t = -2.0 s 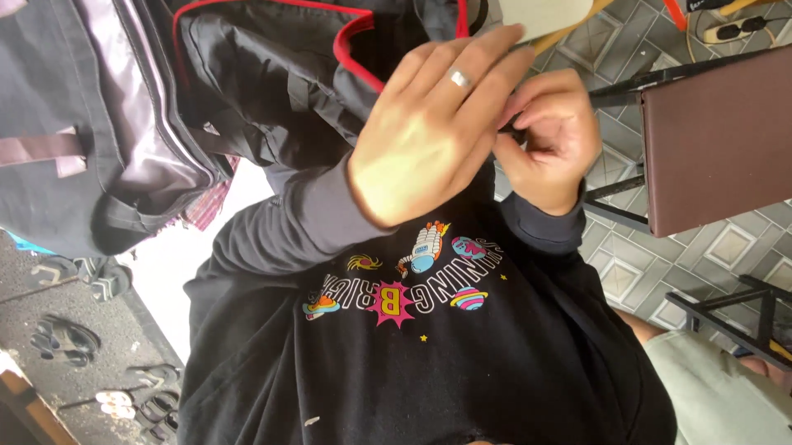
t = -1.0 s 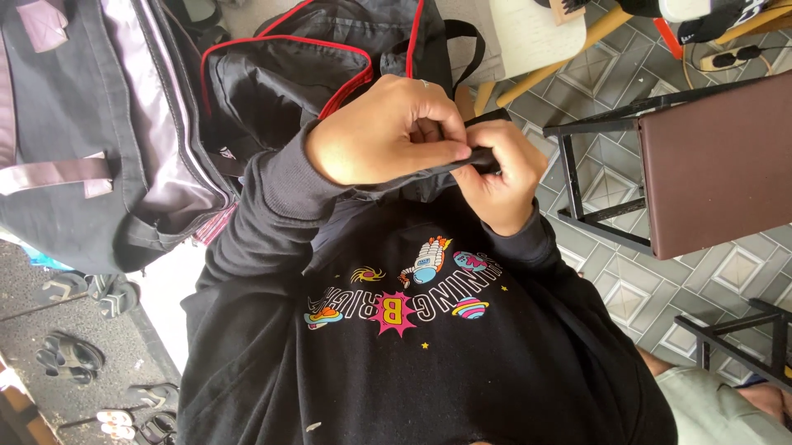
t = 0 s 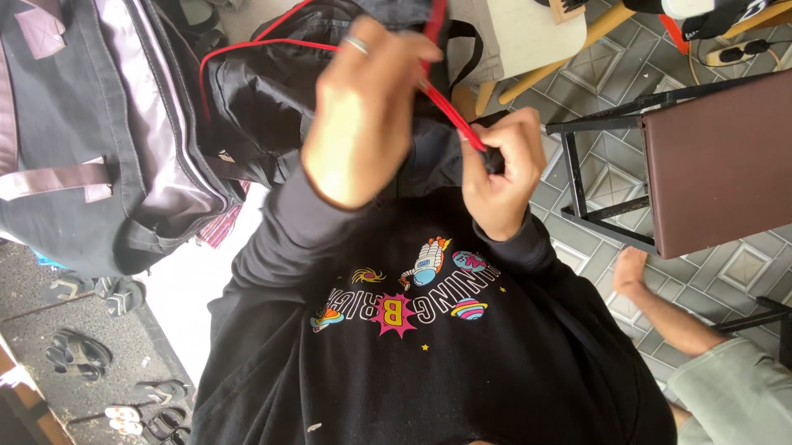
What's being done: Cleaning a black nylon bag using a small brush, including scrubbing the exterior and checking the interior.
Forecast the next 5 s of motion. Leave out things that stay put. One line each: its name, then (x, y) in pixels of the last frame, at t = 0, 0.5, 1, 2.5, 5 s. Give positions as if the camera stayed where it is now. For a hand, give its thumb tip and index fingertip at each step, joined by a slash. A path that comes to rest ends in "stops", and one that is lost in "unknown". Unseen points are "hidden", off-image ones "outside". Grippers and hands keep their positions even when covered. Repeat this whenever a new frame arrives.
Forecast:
black nylon bag with red zippers: (309, 89) (366, 107) (387, 117) (379, 123) (415, 77)
left hand: (402, 61)/(436, 51) (430, 84)/(418, 62) (282, 32)/(273, 41) (281, 103)/(259, 112) (334, 96)/(284, 37)
right hand: (470, 124)/(480, 147) (453, 129)/(478, 90) (591, 116)/(596, 119) (410, 76)/(421, 59) (604, 156)/(607, 115)

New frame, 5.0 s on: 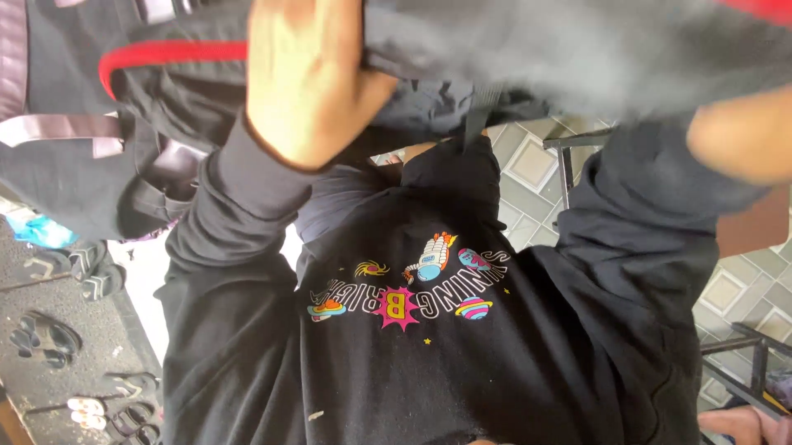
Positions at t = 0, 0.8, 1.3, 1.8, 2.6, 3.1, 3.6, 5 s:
black nylon bag with red zippers: (458, 56) hidden hidden (378, 117) (440, 111) (362, 74) (427, 74) (384, 38)

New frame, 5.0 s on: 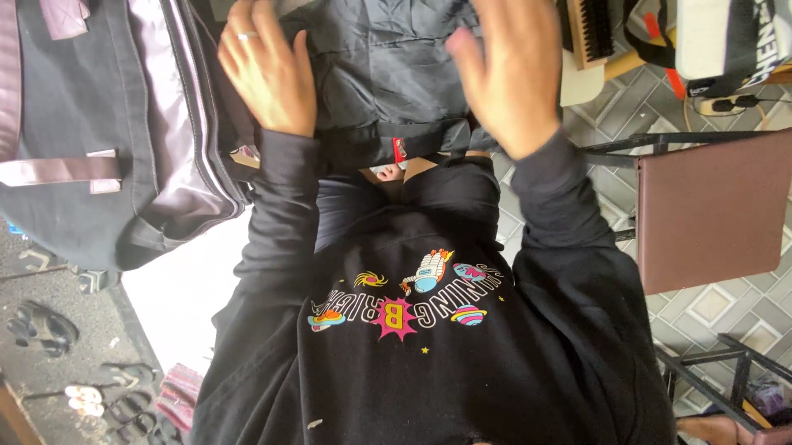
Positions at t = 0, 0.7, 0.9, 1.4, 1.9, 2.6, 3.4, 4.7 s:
black nylon bag with red zippers: (384, 74) (408, 79) (411, 86) (399, 89) (380, 88) (381, 79) (387, 72) (402, 74)
small wooden scrub brush: (590, 30) (590, 30) (591, 47) (599, 40) (392, 52) (365, 66) (409, 32) (451, 48)
left hand: (302, 31)/(273, 6) (404, 110)/(366, 23) (408, 109)/(371, 22) (362, 100)/(329, 51) (367, 124)/(306, 42) (378, 145)/(298, 33) (379, 136)/(317, 36) (381, 134)/(329, 40)
right hand: (429, 52)/(456, 2) (578, 46)/(605, 23) (565, 46)/(623, 16) (565, 21)/outside (405, 40)/(407, 9) (356, 77)/(342, 42) (398, 48)/(389, 14) (445, 54)/(442, 28)

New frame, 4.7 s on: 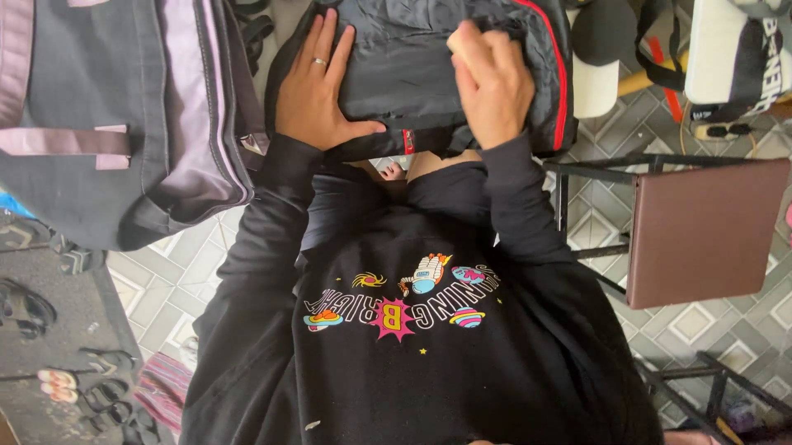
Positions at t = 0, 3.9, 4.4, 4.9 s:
black nylon bag with red zippers: (418, 72) (418, 90) (423, 89) (430, 87)
small wooden scrub brush: (470, 49) (300, 104) (320, 77) (339, 51)
left hand: (391, 130)/(349, 30) (266, 126)/(271, 105) (262, 130)/(264, 119) (374, 106)/(316, 46)
right hand: (462, 55)/(464, 29) (304, 113)/(278, 103) unknown

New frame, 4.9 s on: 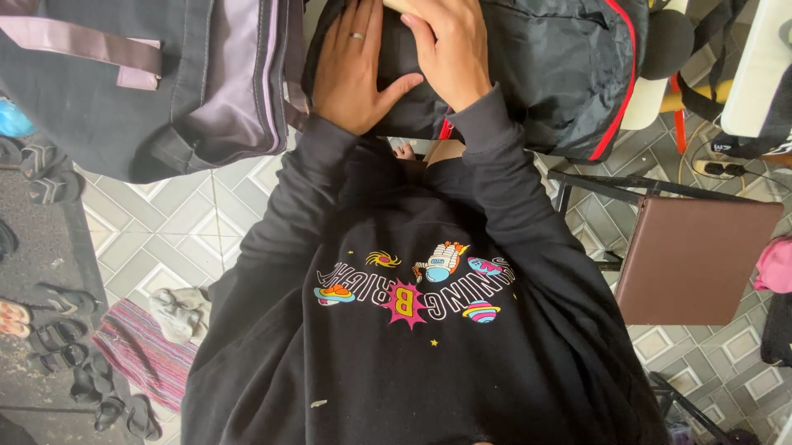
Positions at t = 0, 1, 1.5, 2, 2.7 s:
black nylon bag with red zippers: (489, 64) (463, 66) (476, 65) (478, 64) (485, 65)
small wooden scrub brush: (408, 5) (459, 17) (481, 22) (533, 38) (587, 43)
left hand: (425, 75)/outside (429, 91)/outside (471, 80)/outside (473, 87)/outside (471, 88)/outside

